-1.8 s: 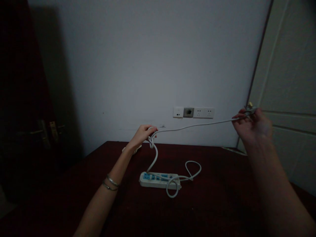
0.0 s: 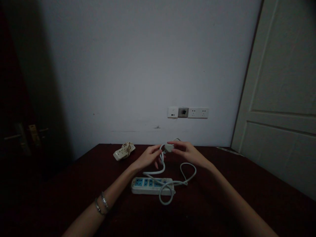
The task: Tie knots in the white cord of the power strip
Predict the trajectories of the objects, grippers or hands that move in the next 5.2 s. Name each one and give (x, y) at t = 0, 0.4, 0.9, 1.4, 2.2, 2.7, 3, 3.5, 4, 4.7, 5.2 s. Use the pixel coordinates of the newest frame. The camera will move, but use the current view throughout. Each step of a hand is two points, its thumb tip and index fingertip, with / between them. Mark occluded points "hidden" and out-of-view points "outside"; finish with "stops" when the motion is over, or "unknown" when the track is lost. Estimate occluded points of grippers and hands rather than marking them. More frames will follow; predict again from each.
left hand: (164, 151)/(168, 148) (163, 149)/(166, 143) (163, 151)/(166, 144) (162, 154)/(167, 146) (166, 155)/(168, 150) (165, 154)/(160, 153) (164, 152)/(160, 153) (162, 152)/(160, 152) (161, 152)/(159, 153) (164, 149)/(164, 156) (163, 151)/(164, 155)
right hand: (172, 151)/(167, 144) (170, 155)/(167, 141) (170, 156)/(166, 144) (170, 158)/(166, 147) (169, 158)/(169, 149) (169, 156)/(169, 148) (168, 156)/(169, 149) (166, 153)/(169, 148) (166, 153)/(168, 149) (166, 152)/(168, 148) (165, 156)/(165, 150)

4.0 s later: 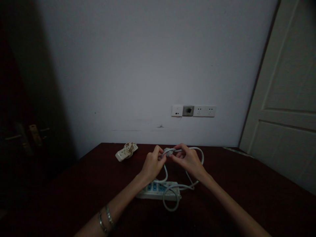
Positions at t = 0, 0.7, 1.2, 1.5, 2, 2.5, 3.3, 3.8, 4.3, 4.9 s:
white power strip cord with plug: (166, 171) (172, 170) (170, 170) (170, 170) (172, 165) (169, 165) (179, 175) (181, 177) (182, 176) (182, 171)
left hand: (166, 155)/(164, 156) (169, 151)/(169, 159) (168, 154)/(169, 158) (168, 153)/(169, 159) (159, 150)/(159, 149) (148, 140)/(146, 140) (160, 146)/(161, 147) (174, 165)/(175, 153) (172, 165)/(173, 162) (167, 162)/(171, 160)
right hand: (171, 156)/(174, 151) (171, 155)/(174, 150) (170, 159)/(170, 152) (169, 161)/(169, 154) (176, 152)/(174, 152) (175, 156)/(170, 151) (170, 155)/(170, 163) (175, 149)/(171, 152) (182, 144)/(178, 145) (195, 136)/(193, 137)

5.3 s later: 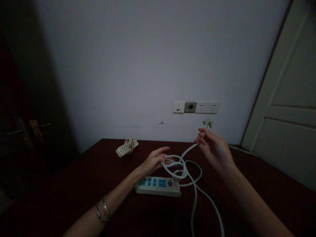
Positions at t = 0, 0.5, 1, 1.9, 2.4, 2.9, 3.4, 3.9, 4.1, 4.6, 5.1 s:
white power strip cord with plug: (184, 168) (179, 169) (180, 171) (175, 170) (165, 162) (164, 152) (165, 160) (173, 164) (173, 166) (177, 159) (180, 164)
left hand: (167, 159)/(169, 149) (161, 161)/(168, 148) (160, 169)/(171, 153) (161, 157)/(167, 152) (148, 152)/(148, 145) (138, 141)/(137, 136) (151, 141)/(149, 137) (155, 144)/(152, 139) (153, 142)/(150, 138) (160, 152)/(165, 147) (174, 160)/(170, 165)
right hand: (204, 130)/(201, 130) (209, 128)/(207, 128) (213, 127)/(211, 126) (218, 125)/(214, 125) (248, 124)/(248, 120) (257, 127)/(259, 121) (192, 138)/(190, 135) (168, 151)/(169, 155) (167, 157)/(168, 156) (180, 146)/(179, 141) (180, 147)/(179, 143)

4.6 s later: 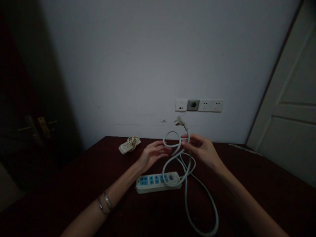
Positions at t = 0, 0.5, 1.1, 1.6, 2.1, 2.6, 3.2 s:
white power strip cord with plug: (179, 157) (182, 161) (184, 161) (189, 160) (189, 167) (187, 164) (183, 146)
left hand: (162, 149)/(167, 145) (176, 158)/(171, 162) (168, 148)/(164, 158) (161, 148)/(165, 152) (168, 200)/(167, 212) (167, 170)/(171, 173) (152, 148)/(147, 151)
right hand: (182, 143)/(182, 139) (182, 145)/(181, 141) (184, 144)/(183, 142) (200, 135)/(199, 132) (194, 141)/(196, 139) (201, 140)/(202, 138) (212, 136)/(211, 133)

